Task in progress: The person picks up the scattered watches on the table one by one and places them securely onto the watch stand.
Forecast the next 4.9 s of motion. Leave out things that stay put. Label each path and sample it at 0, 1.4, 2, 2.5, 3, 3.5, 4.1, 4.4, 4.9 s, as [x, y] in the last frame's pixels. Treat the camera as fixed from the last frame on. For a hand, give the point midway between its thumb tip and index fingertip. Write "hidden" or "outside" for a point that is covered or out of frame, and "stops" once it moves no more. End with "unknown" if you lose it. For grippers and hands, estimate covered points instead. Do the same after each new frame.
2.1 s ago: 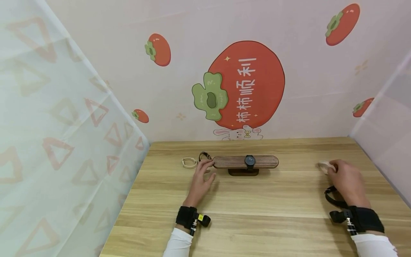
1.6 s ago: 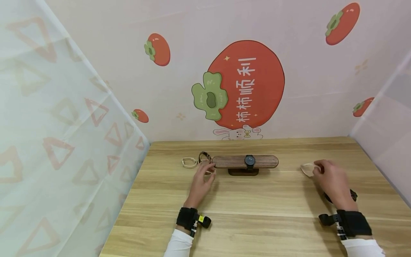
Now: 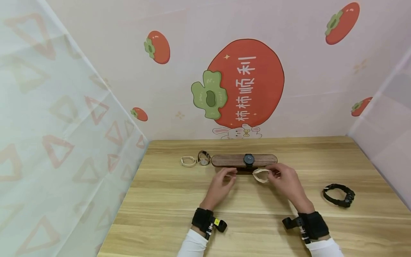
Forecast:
cream watch with white dial: [261, 175] [242, 175] stops
right hand: [267, 172] [242, 174] [244, 174] [244, 175] [245, 174] [244, 174] stops

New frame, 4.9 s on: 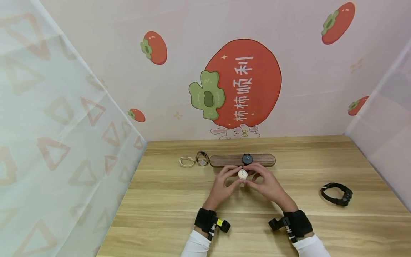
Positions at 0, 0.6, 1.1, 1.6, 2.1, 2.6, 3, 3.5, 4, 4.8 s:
cream watch with white dial: [243, 176] [245, 176] [252, 172] [258, 170] [261, 169] [266, 168] [270, 167] [275, 165] [278, 163] [279, 159]
left hand: [239, 175] [241, 176] [234, 172] [223, 166] [216, 162] [214, 161] stops
right hand: [240, 176] [242, 177] [249, 173] [255, 170] [259, 168] [263, 167] [268, 166] [273, 165] [276, 163] [277, 160]

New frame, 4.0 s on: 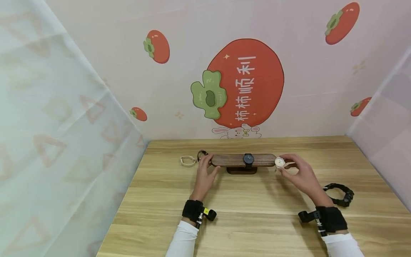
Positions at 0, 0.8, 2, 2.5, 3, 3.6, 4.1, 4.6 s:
cream watch with white dial: [279, 163] [281, 160] [276, 159] [275, 159] [273, 160] [271, 159] [270, 159] [266, 159]
right hand: [278, 163] [279, 160] [274, 160] [273, 160] [271, 160] [269, 159] [268, 160] [264, 159]

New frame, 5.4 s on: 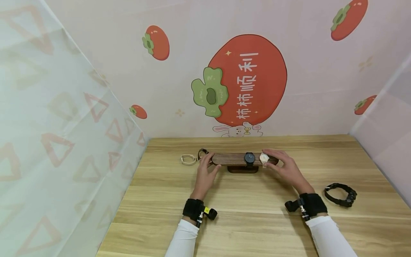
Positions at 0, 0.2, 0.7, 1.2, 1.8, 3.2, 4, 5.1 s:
right hand: [262, 158] [261, 158] [259, 158] [258, 158] [258, 158] [268, 158] stops

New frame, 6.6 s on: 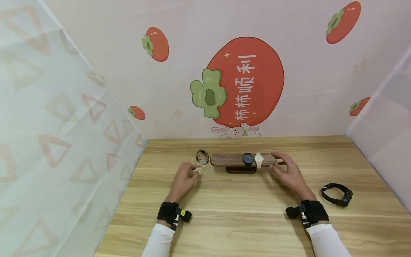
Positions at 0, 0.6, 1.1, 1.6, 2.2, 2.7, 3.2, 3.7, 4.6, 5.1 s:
cream watch with white dial: [198, 171] [209, 173] [217, 175] [227, 173] [235, 174] [240, 173] stops
left hand: [196, 171] [207, 173] [214, 174] [223, 171] [232, 172] [236, 171] [238, 173] stops
right hand: [269, 160] [269, 160] [268, 160] [266, 159] [249, 165] [241, 173] stops

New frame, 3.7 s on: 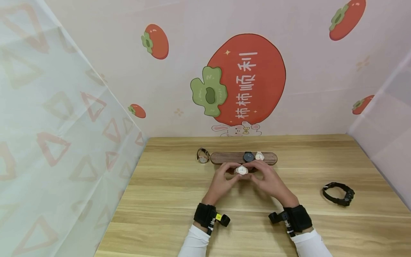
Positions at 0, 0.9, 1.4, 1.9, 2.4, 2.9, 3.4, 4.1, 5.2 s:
cream watch with white dial: [242, 171] [243, 168] [242, 169] [244, 171] [252, 189] [252, 189] [253, 189] [250, 186] [244, 175]
left hand: [238, 172] [239, 170] [241, 170] [242, 170] [241, 170] [247, 185] [252, 194] [247, 190] [239, 172]

